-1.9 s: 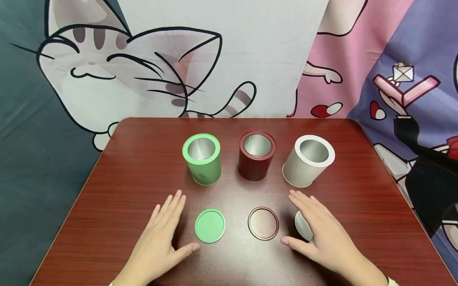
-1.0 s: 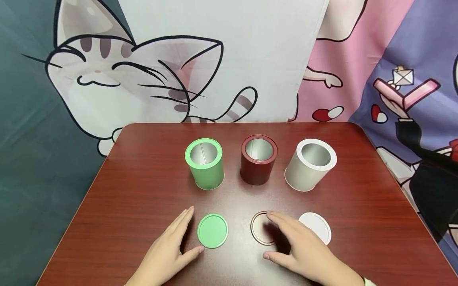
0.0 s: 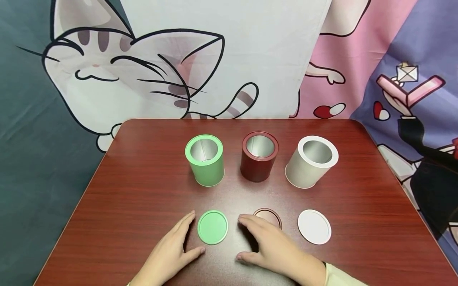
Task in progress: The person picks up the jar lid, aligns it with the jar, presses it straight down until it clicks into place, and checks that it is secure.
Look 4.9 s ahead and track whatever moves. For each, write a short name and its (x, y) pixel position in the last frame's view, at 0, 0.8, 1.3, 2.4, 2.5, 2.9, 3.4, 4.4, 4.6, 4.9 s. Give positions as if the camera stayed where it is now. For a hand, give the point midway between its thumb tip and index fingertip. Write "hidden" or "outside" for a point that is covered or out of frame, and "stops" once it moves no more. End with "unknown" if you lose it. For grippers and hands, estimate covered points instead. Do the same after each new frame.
green round jar lid: (213, 227) (213, 227) (213, 227) (216, 225) (215, 224) (214, 219) (211, 208) (210, 193) (210, 192) (209, 189)
left hand: (198, 232) (199, 235) (204, 233) (208, 230) (208, 230) (206, 224) (202, 213) (199, 199) (198, 197) (198, 195)
right hand: (238, 239) (228, 238) (226, 232) (222, 227) (222, 227) (221, 223) (220, 210) (219, 194) stops

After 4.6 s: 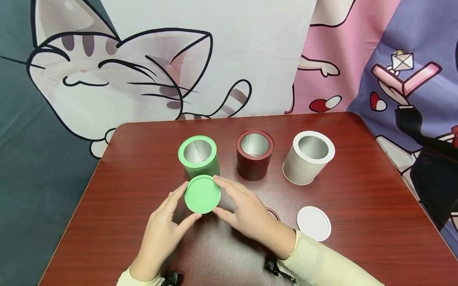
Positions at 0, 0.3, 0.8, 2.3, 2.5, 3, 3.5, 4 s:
green round jar lid: (203, 195) (202, 192) (200, 187) (197, 175) (197, 174) (196, 168) (197, 163) (196, 160)
left hand: (192, 201) (191, 199) (190, 194) (187, 181) (187, 179) (185, 175) (186, 168) (185, 164)
right hand: (212, 195) (211, 194) (211, 189) (207, 176) (206, 174) (205, 169) (206, 164) (202, 162)

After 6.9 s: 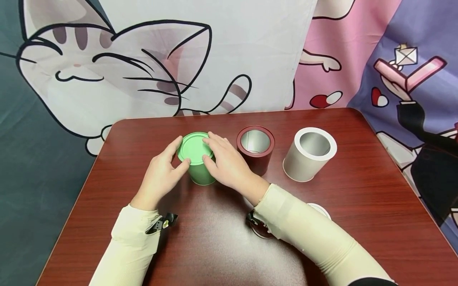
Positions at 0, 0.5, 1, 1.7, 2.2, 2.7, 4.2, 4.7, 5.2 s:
left hand: (183, 148) (183, 148) (182, 148) (181, 158) (185, 167) (196, 180) (236, 205) (245, 211) (251, 217)
right hand: (202, 148) (202, 145) (203, 147) (206, 152) (217, 162) (227, 173) (252, 200) (258, 206) (266, 213)

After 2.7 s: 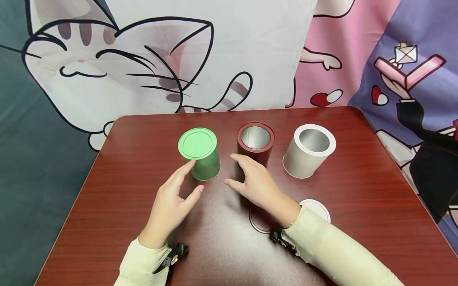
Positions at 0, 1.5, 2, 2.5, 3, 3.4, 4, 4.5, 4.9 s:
dark red round jar lid: (264, 217) (264, 217) (264, 217) (264, 217) (264, 217) (266, 213) (262, 208) (261, 198) (260, 188)
left hand: (197, 174) (236, 199) (245, 206) (250, 212) (252, 216) (253, 217) (252, 212) (250, 200) (248, 191)
right hand: (227, 168) (251, 195) (257, 202) (265, 208) (272, 216) (273, 214) (269, 211) (268, 202) (268, 191)

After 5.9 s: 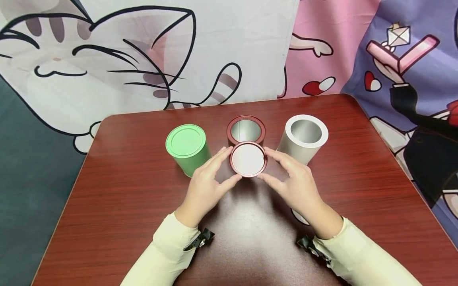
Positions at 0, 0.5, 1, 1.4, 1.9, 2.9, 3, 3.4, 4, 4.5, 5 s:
dark red round jar lid: (248, 160) (247, 152) (247, 142) (247, 138) (246, 132) stops
left hand: (236, 163) (235, 155) (235, 144) (236, 139) (235, 134) (235, 130) stops
right hand: (261, 164) (257, 155) (256, 146) (256, 142) (253, 136) (253, 133) stops

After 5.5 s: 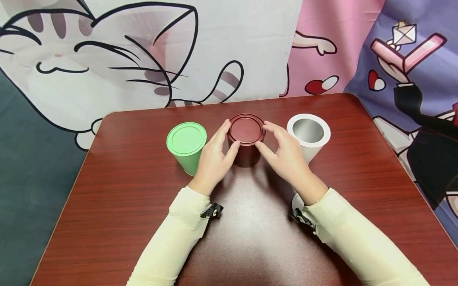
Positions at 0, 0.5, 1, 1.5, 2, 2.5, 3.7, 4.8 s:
white round jar lid: (298, 203) (298, 203) (298, 203) (298, 203) (298, 203) (298, 203) (298, 203) (316, 215)
left hand: (234, 132) (232, 142) (235, 151) (238, 162) (250, 171) (261, 179) (289, 204) (296, 210)
right hand: (260, 134) (267, 146) (273, 154) (277, 165) (282, 172) (292, 178) (309, 204) (320, 209)

